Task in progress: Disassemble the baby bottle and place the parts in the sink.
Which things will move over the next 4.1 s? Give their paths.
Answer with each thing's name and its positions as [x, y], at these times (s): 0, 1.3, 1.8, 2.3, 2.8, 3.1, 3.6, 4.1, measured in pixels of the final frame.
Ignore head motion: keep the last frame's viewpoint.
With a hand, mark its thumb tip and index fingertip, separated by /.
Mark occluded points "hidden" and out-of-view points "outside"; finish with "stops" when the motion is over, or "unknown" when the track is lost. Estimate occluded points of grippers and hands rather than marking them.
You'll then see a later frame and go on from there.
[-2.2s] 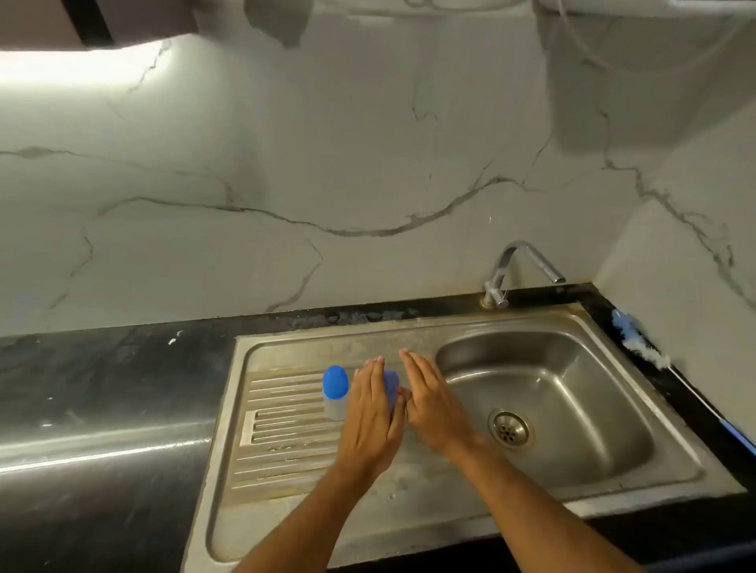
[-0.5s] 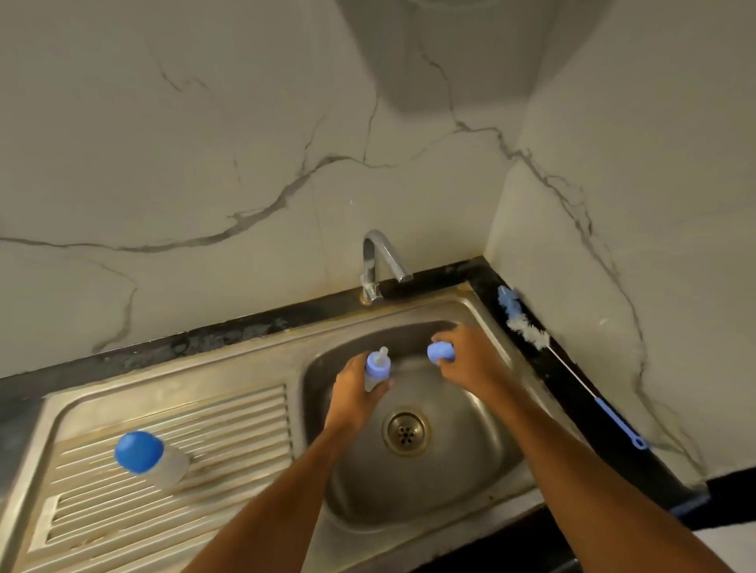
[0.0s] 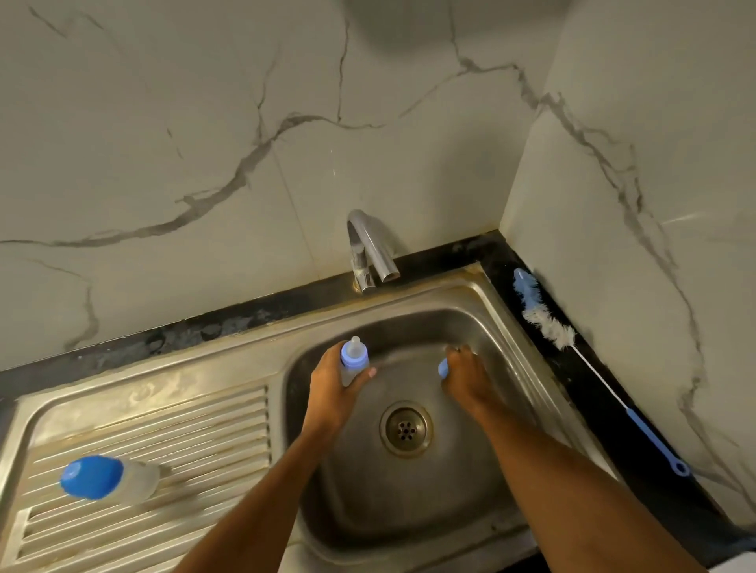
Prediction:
small periwinkle bottle cap: [444, 369] hidden [435, 395] stops
periwinkle screw ring: [354, 356] [380, 354] [378, 368] [372, 359] [373, 364] [377, 361] [392, 370] [390, 371]
small clear silicone nipple: [356, 345] [389, 354] [383, 364] [380, 358] [390, 362] [396, 365] [405, 369] [401, 370]
left hand: [375, 371]/[356, 345] [392, 378]/[383, 352] [383, 392]/[376, 357] [385, 384]/[376, 353] [384, 377]/[371, 353] [372, 391]/[368, 360] [353, 400]/[349, 375] [349, 395]/[341, 375]
right hand: [452, 378]/[446, 372] [368, 362]/[381, 359] [359, 344]/[382, 325] [351, 365]/[374, 336] [378, 373]/[356, 351] [392, 365]/[365, 354] [402, 386]/[383, 361] [392, 386]/[382, 357]

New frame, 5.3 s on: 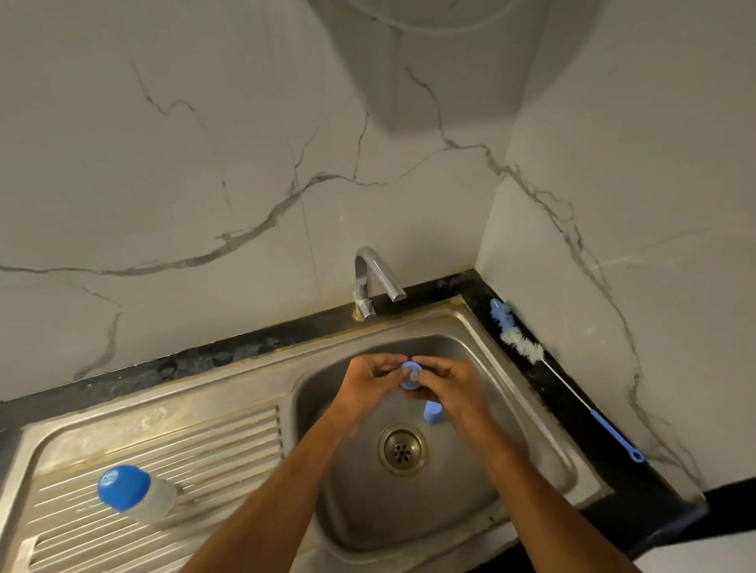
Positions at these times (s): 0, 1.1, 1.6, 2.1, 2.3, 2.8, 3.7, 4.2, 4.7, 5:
periwinkle screw ring: [410, 376] [397, 379] [407, 373] [419, 369] [420, 367] [428, 376] [417, 399] [418, 393] stops
small clear silicone nipple: [412, 376] hidden hidden [400, 372] [404, 368] [395, 384] hidden hidden hidden hidden
left hand: [412, 370]/[410, 359] [400, 379]/[401, 370] [391, 380]/[404, 369] [396, 379]/[405, 365] [410, 376]/[410, 365] [399, 391]/[399, 382] [394, 394]/[392, 382] [402, 382]/[398, 364] [351, 399]/[345, 378] [263, 414]/[254, 392]
right hand: [411, 372]/[410, 360] [404, 380]/[398, 363] [413, 372]/[409, 358] [413, 384]/[411, 364] [416, 379]/[415, 366] [425, 380]/[421, 367] [420, 393]/[414, 382] [419, 391]/[416, 374] [370, 407]/[370, 377] [274, 440]/[271, 417]

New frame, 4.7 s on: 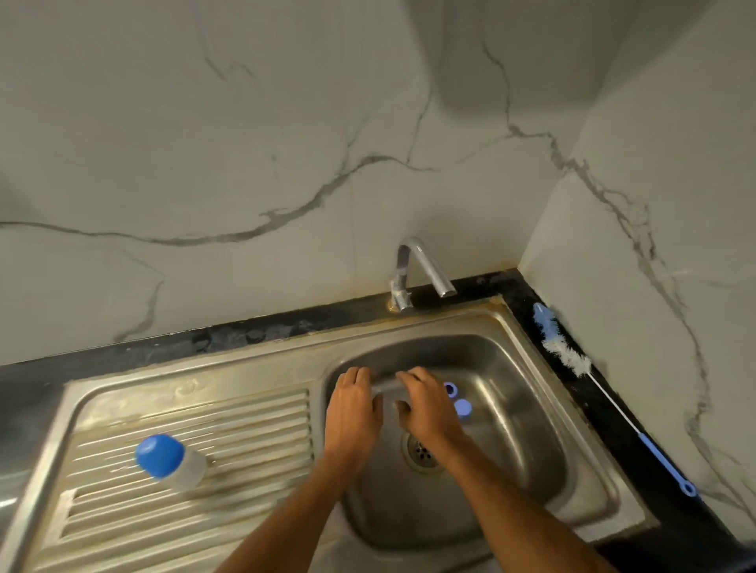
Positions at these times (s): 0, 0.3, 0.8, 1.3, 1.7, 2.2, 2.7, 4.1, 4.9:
bright blue domed bottle cap: [159, 455] [159, 455] [159, 455] [151, 456] [189, 423] [332, 376] [413, 381] [489, 464] [492, 467]
large clear bottle body: [187, 470] [187, 470] [184, 469] [182, 468] [202, 436] [325, 398] [396, 398] [405, 410] [402, 412]
left hand: [379, 394]/[375, 371] [291, 403]/[283, 379] [162, 445]/[138, 414] [164, 467]/[148, 442] [200, 435]/[183, 405] [347, 412]/[335, 372] [417, 417]/[411, 385] [424, 419]/[412, 389] [421, 434]/[418, 407]
right hand: [397, 402]/[399, 371] [300, 430]/[298, 406] [157, 474]/[171, 420] [151, 489]/[148, 453] [182, 448]/[191, 414] [317, 408]/[334, 364] [402, 402]/[409, 376] [467, 425]/[469, 422] [424, 416]/[412, 400]

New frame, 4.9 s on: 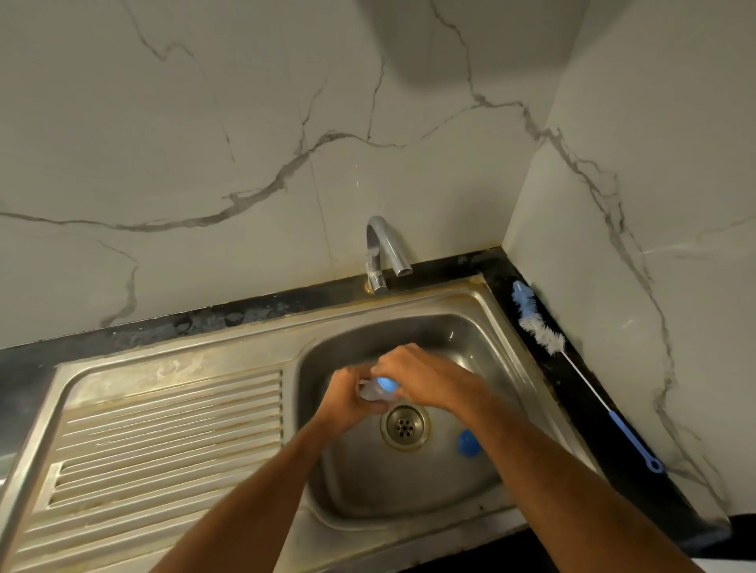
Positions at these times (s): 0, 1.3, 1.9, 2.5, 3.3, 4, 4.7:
large clear bottle body: [370, 389] [364, 388] hidden hidden [358, 454] stops
sky blue screw ring: [387, 384] [386, 366] [417, 395] [417, 385] [409, 363] [419, 360] [409, 368]
wide clear silicone nipple: hidden [396, 364] [429, 394] [430, 385] [407, 364] hidden hidden
left hand: [390, 410]/[388, 384] [383, 404]/[374, 377] [355, 448]/[356, 416] [383, 422]/[378, 404] [408, 366]/[410, 351] [402, 368]/[413, 360] [395, 362]/[403, 359]
right hand: [391, 393]/[381, 377] [380, 382]/[378, 350] [411, 414]/[411, 383] [402, 401]/[415, 379] [399, 364]/[404, 345] [404, 363]/[405, 354] [412, 374]/[400, 354]

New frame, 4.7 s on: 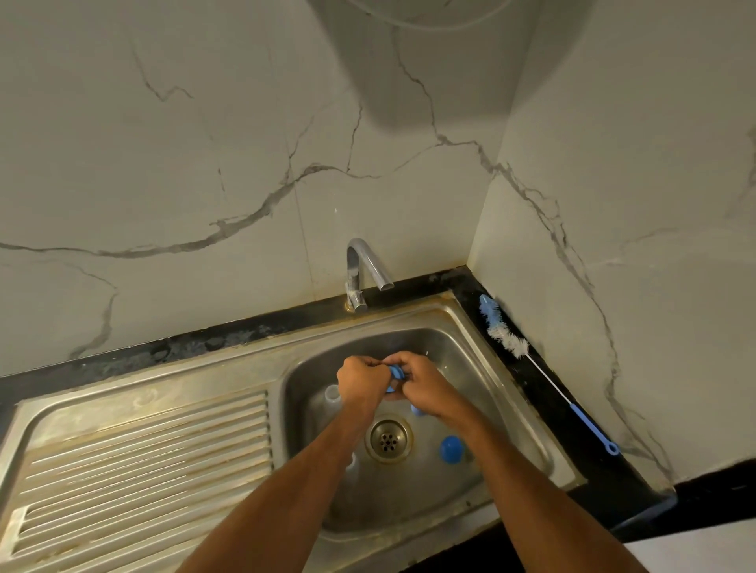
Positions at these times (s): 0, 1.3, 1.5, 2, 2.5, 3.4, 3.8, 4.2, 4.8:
sky blue screw ring: [395, 377] [419, 383] [420, 384] [429, 385] [434, 385] [445, 393] [433, 418] [422, 434] [417, 469]
wide clear silicone nipple: hidden [406, 385] [405, 384] [410, 375] [422, 369] [416, 379] [408, 403] [402, 439] hidden
left hand: [380, 373]/[388, 369] [408, 397]/[420, 379] [407, 394]/[418, 386] [409, 385]/[414, 371] [415, 381]/[418, 370] [409, 370]/[412, 371] [412, 410]/[414, 400] [399, 447]/[401, 436] [391, 466]/[397, 463]
right hand: [398, 382]/[385, 364] [421, 386]/[411, 369] [422, 389]/[411, 375] [420, 387]/[417, 372] [437, 387]/[425, 382] [442, 396]/[436, 392] [447, 416]/[439, 408] [435, 434]/[428, 427] [422, 443]/[419, 443]

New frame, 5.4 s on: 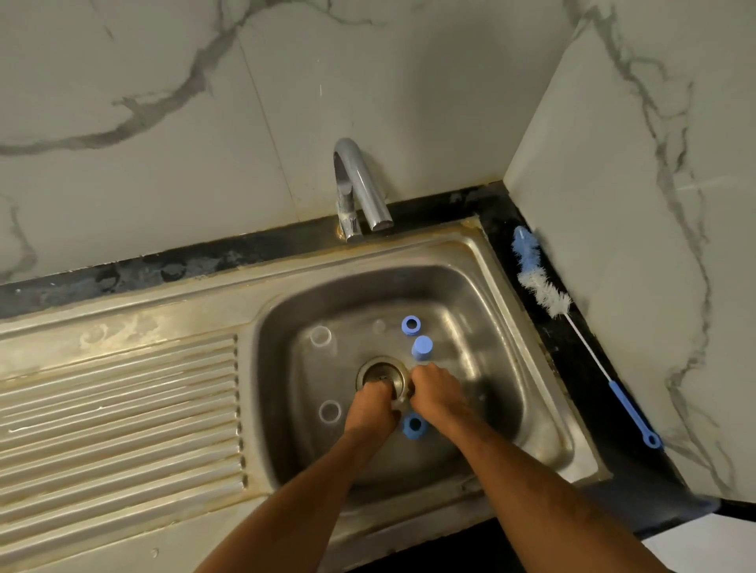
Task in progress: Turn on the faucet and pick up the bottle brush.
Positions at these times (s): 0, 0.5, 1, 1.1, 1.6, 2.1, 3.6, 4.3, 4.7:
chrome faucet handle: [351, 227] [351, 227] [343, 205] [343, 204] [343, 205] [343, 204] [342, 205] [345, 218] [345, 218]
left hand: [391, 409]/[394, 401] [364, 265]/[361, 273] [356, 218]/[354, 222] [354, 217]/[353, 222] [350, 219]/[353, 230] [349, 215]/[354, 231] [350, 224]/[352, 231] [339, 262]/[343, 277] [417, 295]/[414, 308]
right hand: [420, 389]/[416, 389] [400, 296]/[402, 299] [395, 274]/[399, 285] [393, 277]/[399, 283] [395, 274]/[401, 286] [396, 278]/[404, 287] [396, 288]/[407, 285] [407, 284]/[410, 297] [479, 308]/[480, 318]

